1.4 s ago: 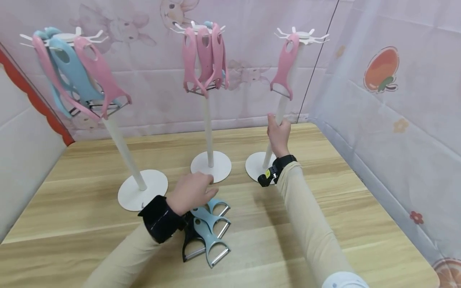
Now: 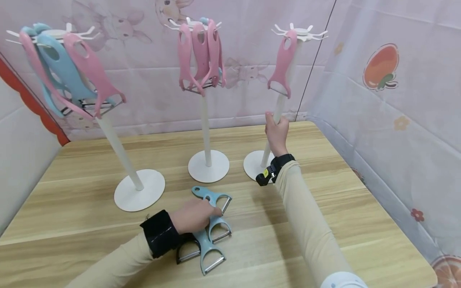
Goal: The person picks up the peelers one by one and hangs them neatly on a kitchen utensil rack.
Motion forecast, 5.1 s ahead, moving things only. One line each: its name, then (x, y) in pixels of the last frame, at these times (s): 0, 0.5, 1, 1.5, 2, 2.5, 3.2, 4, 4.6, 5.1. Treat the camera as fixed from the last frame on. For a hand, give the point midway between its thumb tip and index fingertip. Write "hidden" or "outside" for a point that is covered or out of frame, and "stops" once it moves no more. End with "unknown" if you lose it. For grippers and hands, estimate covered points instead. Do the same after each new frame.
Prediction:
light blue peeler: (216, 223) (219, 209) (226, 192) (230, 134) (245, 78) (253, 46) (266, 53) (273, 59) stops
left hand: (210, 218) (215, 219) (216, 191) (219, 139) (231, 88) (241, 59) (257, 69) (234, 121) (208, 180) (215, 198)

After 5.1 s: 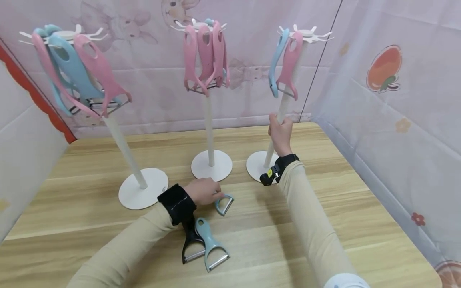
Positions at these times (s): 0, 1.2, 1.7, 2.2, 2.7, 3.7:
light blue peeler: (222, 201) (227, 180) (248, 148) (277, 110) (301, 67) (301, 68)
left hand: (218, 197) (226, 187) (247, 157) (278, 125) (300, 88) unknown

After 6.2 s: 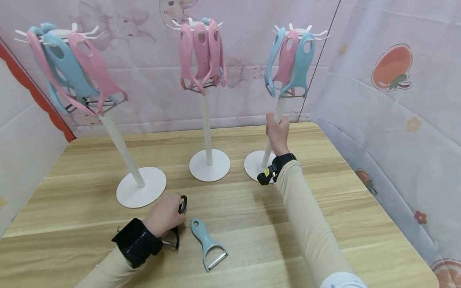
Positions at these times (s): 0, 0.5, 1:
black peeler: (177, 222) (204, 170) hidden
left hand: (178, 211) (201, 167) unknown

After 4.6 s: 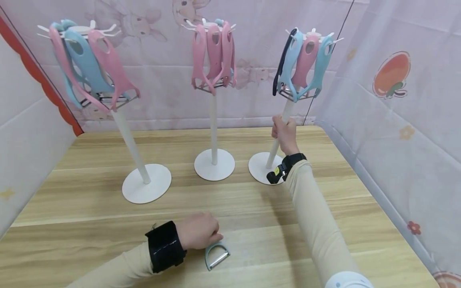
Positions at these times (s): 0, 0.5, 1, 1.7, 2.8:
light blue peeler: (213, 246) (214, 231) (221, 221) (254, 118) hidden
left hand: (214, 239) (212, 232) (217, 220) (249, 115) unknown

